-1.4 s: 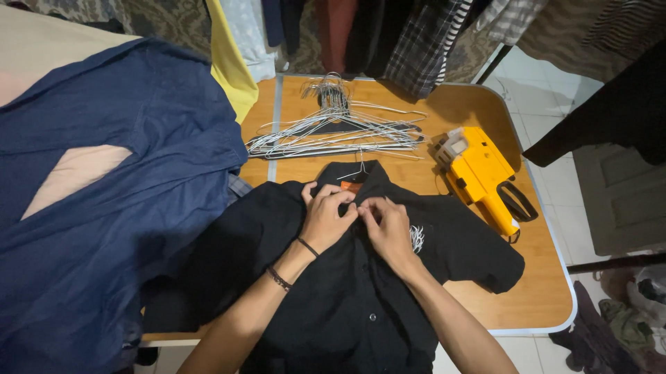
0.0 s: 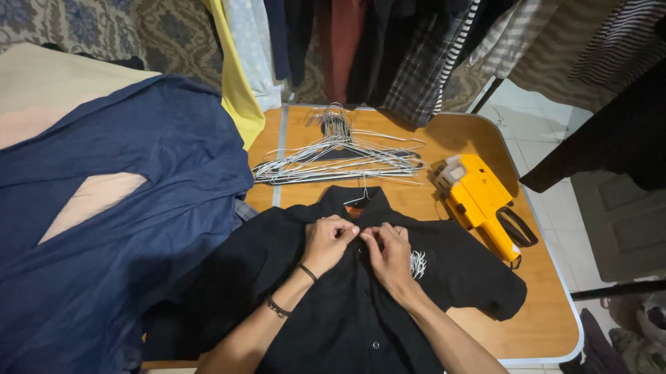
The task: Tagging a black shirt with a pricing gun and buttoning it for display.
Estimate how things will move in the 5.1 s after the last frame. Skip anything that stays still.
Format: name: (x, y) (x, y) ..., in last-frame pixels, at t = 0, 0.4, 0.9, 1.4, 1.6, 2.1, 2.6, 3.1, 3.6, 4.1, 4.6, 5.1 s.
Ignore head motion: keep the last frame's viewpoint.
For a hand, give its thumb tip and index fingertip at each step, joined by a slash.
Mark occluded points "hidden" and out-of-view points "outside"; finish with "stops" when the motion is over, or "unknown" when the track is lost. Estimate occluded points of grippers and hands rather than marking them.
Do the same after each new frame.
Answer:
left hand: (357, 229)/(354, 229) (357, 228)/(352, 230) (358, 228)/(352, 228) (360, 229)/(362, 223) (357, 224)/(357, 219) (358, 237)/(360, 220) (357, 237)/(349, 203) (333, 215)/(315, 192) (333, 214)/(320, 199) (332, 209)/(318, 195) (328, 202)/(311, 187) (325, 203)/(308, 192)
right hand: (365, 235)/(369, 234) (365, 233)/(365, 231) (368, 231)/(373, 237) (369, 234)/(373, 235) (365, 232)/(375, 227) (366, 233)/(369, 219) (362, 232)/(370, 211) (375, 226)/(380, 215) (374, 224)/(398, 204) (376, 219)/(397, 196) (400, 216)/(405, 204) (410, 217)/(407, 202)

